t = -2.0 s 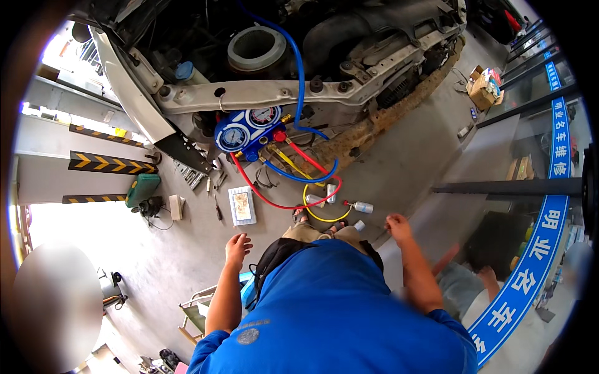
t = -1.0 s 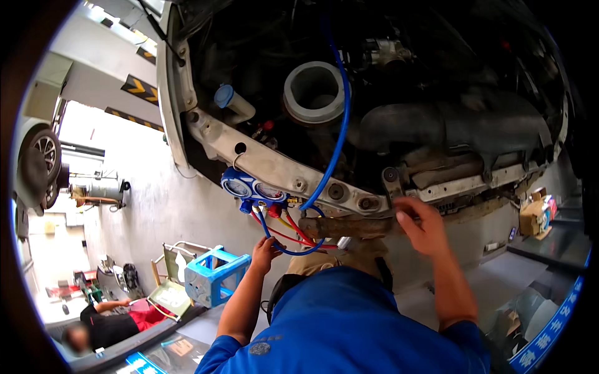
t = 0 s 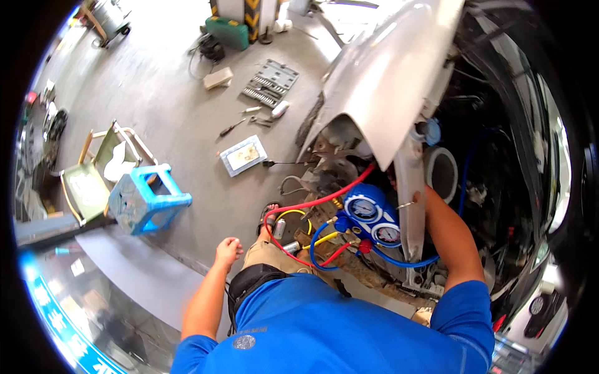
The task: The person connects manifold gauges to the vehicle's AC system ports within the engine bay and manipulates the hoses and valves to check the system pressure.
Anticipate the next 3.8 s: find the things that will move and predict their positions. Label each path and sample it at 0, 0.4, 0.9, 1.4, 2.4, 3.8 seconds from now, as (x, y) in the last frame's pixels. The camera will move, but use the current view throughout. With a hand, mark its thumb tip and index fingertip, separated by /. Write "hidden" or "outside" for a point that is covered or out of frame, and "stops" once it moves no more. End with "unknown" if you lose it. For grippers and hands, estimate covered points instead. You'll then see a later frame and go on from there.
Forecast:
red hose with coupler: (301, 206) (276, 205) (270, 212) (275, 213) (281, 212) (288, 210)
right hand: (394, 165)/(386, 171) (385, 142)/(371, 151) (375, 139)/(367, 154) (371, 142)/(371, 145) (381, 148)/(380, 151) (390, 146)/(385, 153)

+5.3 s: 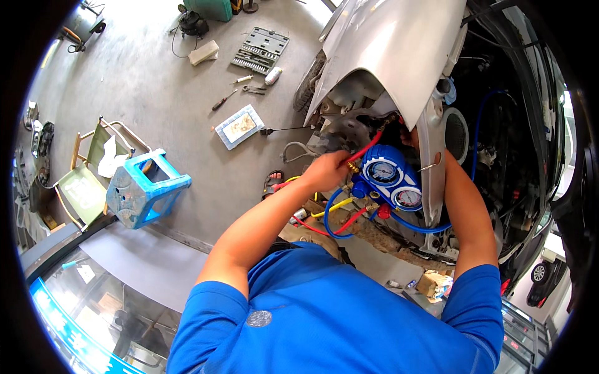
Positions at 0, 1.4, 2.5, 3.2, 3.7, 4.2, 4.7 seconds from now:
blue manifold gauge set: (388, 183) (384, 172) (389, 167) (389, 166) (391, 168) (390, 161) (393, 169)
red hose with coupler: (354, 157) (286, 224) stops
left hand: (351, 165)/(349, 158) (358, 171)/(346, 188) (366, 167)/(350, 178) (365, 167)/(350, 172) (369, 169)/(354, 172) (366, 162)/(354, 169) (366, 165)/(356, 184)
right hand: (409, 121)/(398, 125) (389, 202)/(370, 206) (384, 189)/(372, 199) (381, 190)/(374, 197) (378, 191)/(375, 199) unknown

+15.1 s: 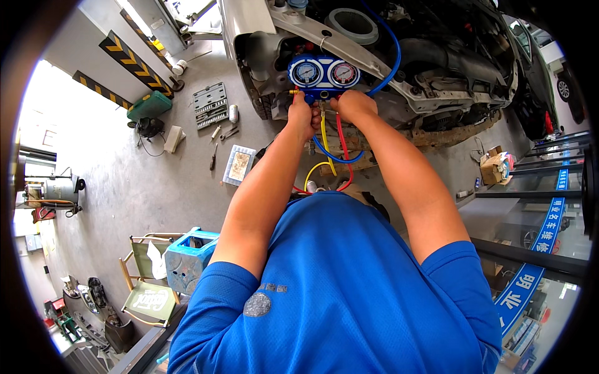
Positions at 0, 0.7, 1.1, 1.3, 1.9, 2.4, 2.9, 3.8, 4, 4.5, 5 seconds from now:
left hand: (302, 92)/(314, 104) (302, 92)/(314, 104) (302, 92)/(315, 105) (302, 92)/(315, 105) (310, 88)/(310, 105) (301, 92)/(314, 105) (304, 90)/(316, 105) (317, 101)/(299, 106) (311, 106)/(296, 109) (313, 108)/(294, 105) (241, 232)/(239, 242)
right hand: (334, 102)/(347, 106) (334, 103)/(347, 106) (335, 104)/(348, 105) (334, 104)/(348, 105) (336, 105)/(349, 99) (346, 97)/(347, 93) (339, 102)/(347, 97) (338, 93)/(336, 111) (337, 94)/(329, 112) (338, 92)/(330, 111) (378, 233)/(383, 243)

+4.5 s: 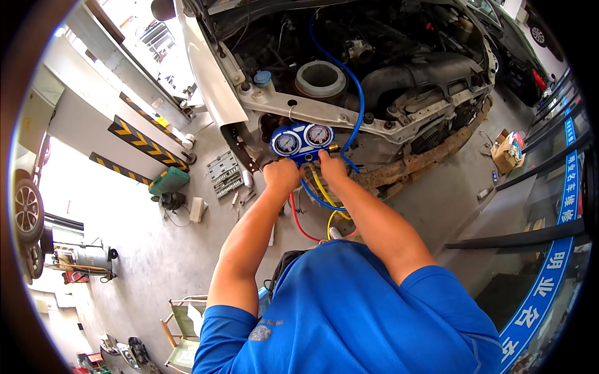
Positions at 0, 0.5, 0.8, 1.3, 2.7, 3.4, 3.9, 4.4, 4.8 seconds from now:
left hand: (304, 171)/(288, 171) (271, 287)/(271, 296) (262, 292)/(258, 292) (270, 240)/(268, 245) (349, 253)/(346, 258) (353, 229)/(354, 234) (401, 287)/(403, 288) (409, 250)/(411, 255) (416, 253)/(418, 255)
right hand: (322, 149)/(322, 166) (399, 263)/(407, 271) (389, 274)/(391, 285) (383, 287)/(382, 294) (461, 225)/(459, 230) (414, 50)/(412, 54) (338, 6)/(332, 8) (331, 4)/(322, 5) (329, 4)/(321, 5)

